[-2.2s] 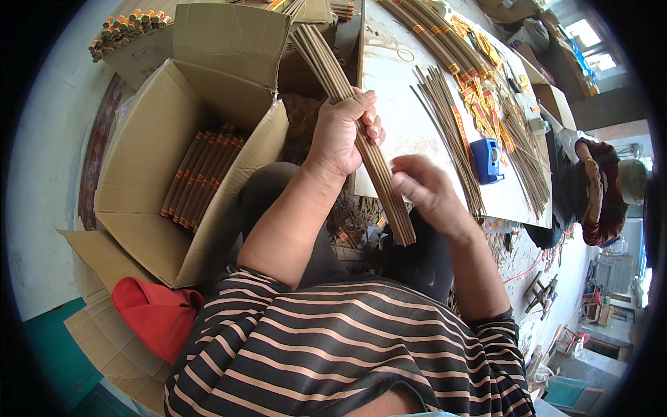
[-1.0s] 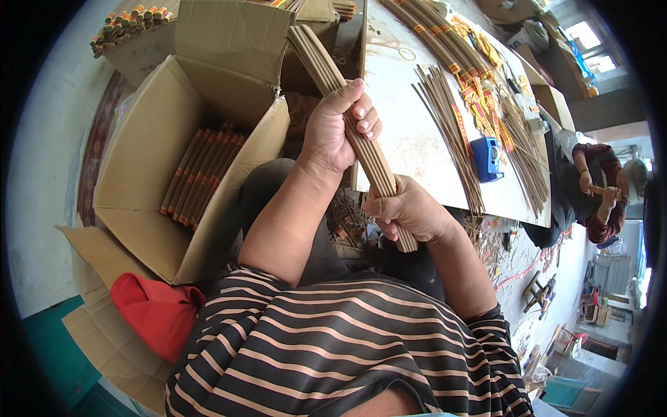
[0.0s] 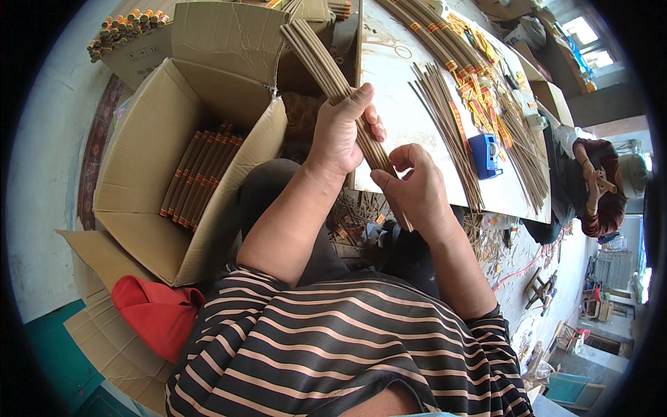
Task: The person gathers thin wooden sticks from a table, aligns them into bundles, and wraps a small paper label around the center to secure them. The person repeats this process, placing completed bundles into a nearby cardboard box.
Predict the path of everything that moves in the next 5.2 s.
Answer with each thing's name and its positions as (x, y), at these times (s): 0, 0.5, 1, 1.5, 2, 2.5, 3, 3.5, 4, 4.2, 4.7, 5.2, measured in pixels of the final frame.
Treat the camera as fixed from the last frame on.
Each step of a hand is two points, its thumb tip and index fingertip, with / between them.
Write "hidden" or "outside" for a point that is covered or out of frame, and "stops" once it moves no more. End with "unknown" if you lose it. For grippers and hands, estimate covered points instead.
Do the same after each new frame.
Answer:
single thin wooden stick: hidden hidden hidden hidden hidden (368, 141) (443, 144) stops
left hand: (365, 84)/(362, 110) (365, 90)/(357, 102) (362, 88)/(353, 103) (360, 83)/(356, 108) (361, 82)/(360, 109) (351, 79)/(357, 106) (346, 80)/(340, 100) (359, 85)/(352, 106) (346, 74)/(345, 97) (352, 77)/(352, 104) (361, 81)/(362, 110) (362, 81)/(365, 107)
right hand: (376, 173)/(396, 162) (375, 183)/(390, 182) (365, 205)/(376, 196) (368, 180)/(384, 169) (378, 174)/(389, 171) (381, 180)/(390, 176) (454, 184)/(460, 182) (430, 163)/(442, 151) (363, 199)/(372, 202) (365, 200)/(374, 203) (377, 174)/(391, 166) (377, 175)/(390, 170)

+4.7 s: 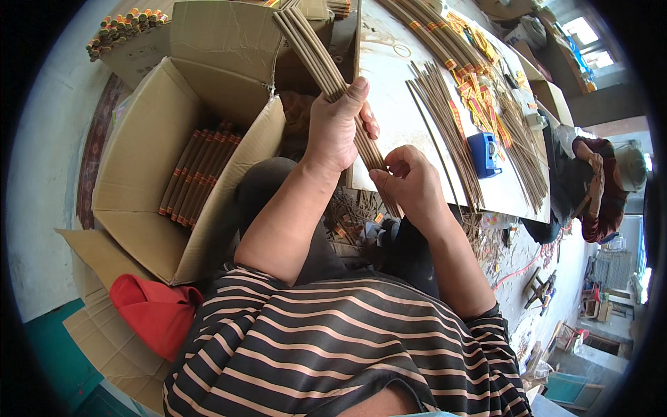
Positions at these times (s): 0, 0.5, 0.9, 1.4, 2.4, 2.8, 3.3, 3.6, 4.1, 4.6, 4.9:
bundle of thin wooden sticks: (350, 113) (352, 114) (354, 118) (324, 108) (350, 129) (354, 126) (472, 112) (473, 107) (464, 112) (468, 169) (464, 181)
single thin wooden stick: hidden hidden (371, 136) (410, 160) hidden hidden hidden hidden hidden hidden hidden
left hand: (360, 79)/(362, 108) (361, 79)/(364, 106) (354, 77)/(361, 100) (309, 59)/(318, 78) (344, 70)/(339, 90) (358, 65)/(348, 93) (518, 127)/(504, 113) (505, 125)/(492, 129) (513, 111)/(496, 108) (515, 83)/(488, 104) (502, 79)/(480, 106)
right hand: (376, 173)/(390, 165) (376, 173)/(389, 168) (385, 179)/(394, 177) (453, 222)/(457, 218) (369, 181)/(387, 181) (380, 183)/(394, 182) (422, 137)/(424, 124) (424, 138)/(428, 115) (419, 161)/(422, 160) (428, 210)/(435, 207) (428, 222)/(437, 221)

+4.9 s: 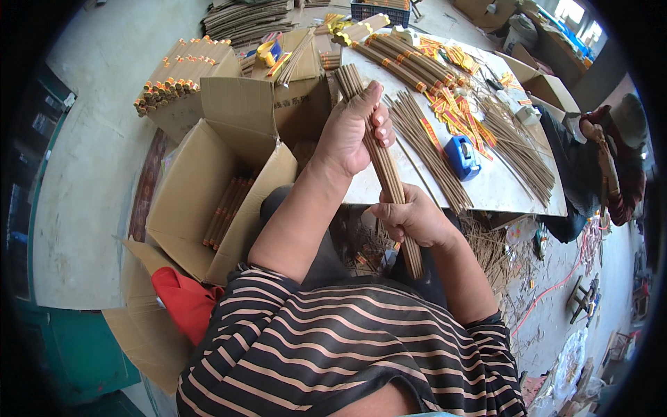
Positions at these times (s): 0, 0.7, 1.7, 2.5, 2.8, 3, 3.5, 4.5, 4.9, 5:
bundle of thin wooden sticks: (384, 167) (348, 158) (346, 170) (371, 189) stops
single thin wooden stick: hidden hidden hidden hidden hidden hidden (377, 180) (381, 142) (391, 114) (413, 92)
left hand: (373, 81)/(373, 108) (344, 124)/(343, 134) (364, 169)/(360, 178) (383, 189)/(382, 208) (381, 189)/(379, 207) (381, 191)/(379, 208) (385, 190)/(383, 207) (377, 177)/(378, 198) stops
right hand: (372, 209)/(385, 210) (358, 221)/(370, 222) (398, 147)/(395, 134) (383, 104)/(371, 87) (379, 104)/(368, 89) (378, 103)/(370, 90) (376, 103)/(377, 94) (379, 69)/(382, 68) (396, 57)/(394, 66) (429, 28)/(426, 35)

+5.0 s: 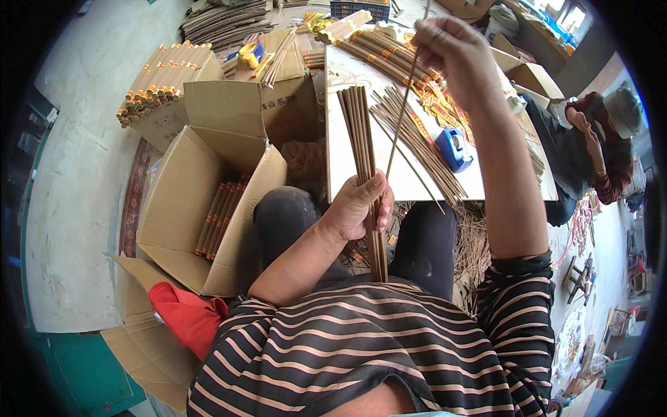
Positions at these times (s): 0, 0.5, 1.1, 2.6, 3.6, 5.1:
bundle of thin wooden sticks: (369, 186) (364, 188) (342, 179) (339, 167) (341, 173) (322, 96)
single thin wooden stick: (412, 167) (412, 167) (412, 167) (391, 151) (338, 147) hidden
single thin wooden stick: (407, 89) (509, 140) (533, 251) hidden hidden hidden
left hand: (377, 174)/(379, 199) (368, 171)/(371, 194) (330, 134)/(337, 160) (329, 137)/(341, 156) (328, 137)/(339, 154) (366, 101)/(352, 104)
right hand: (424, 24)/(419, 31) (516, 101)/(513, 100) (554, 228)/(555, 226) (425, 189)/(428, 190) (375, 209)/(369, 189) (401, 216)/(397, 204)

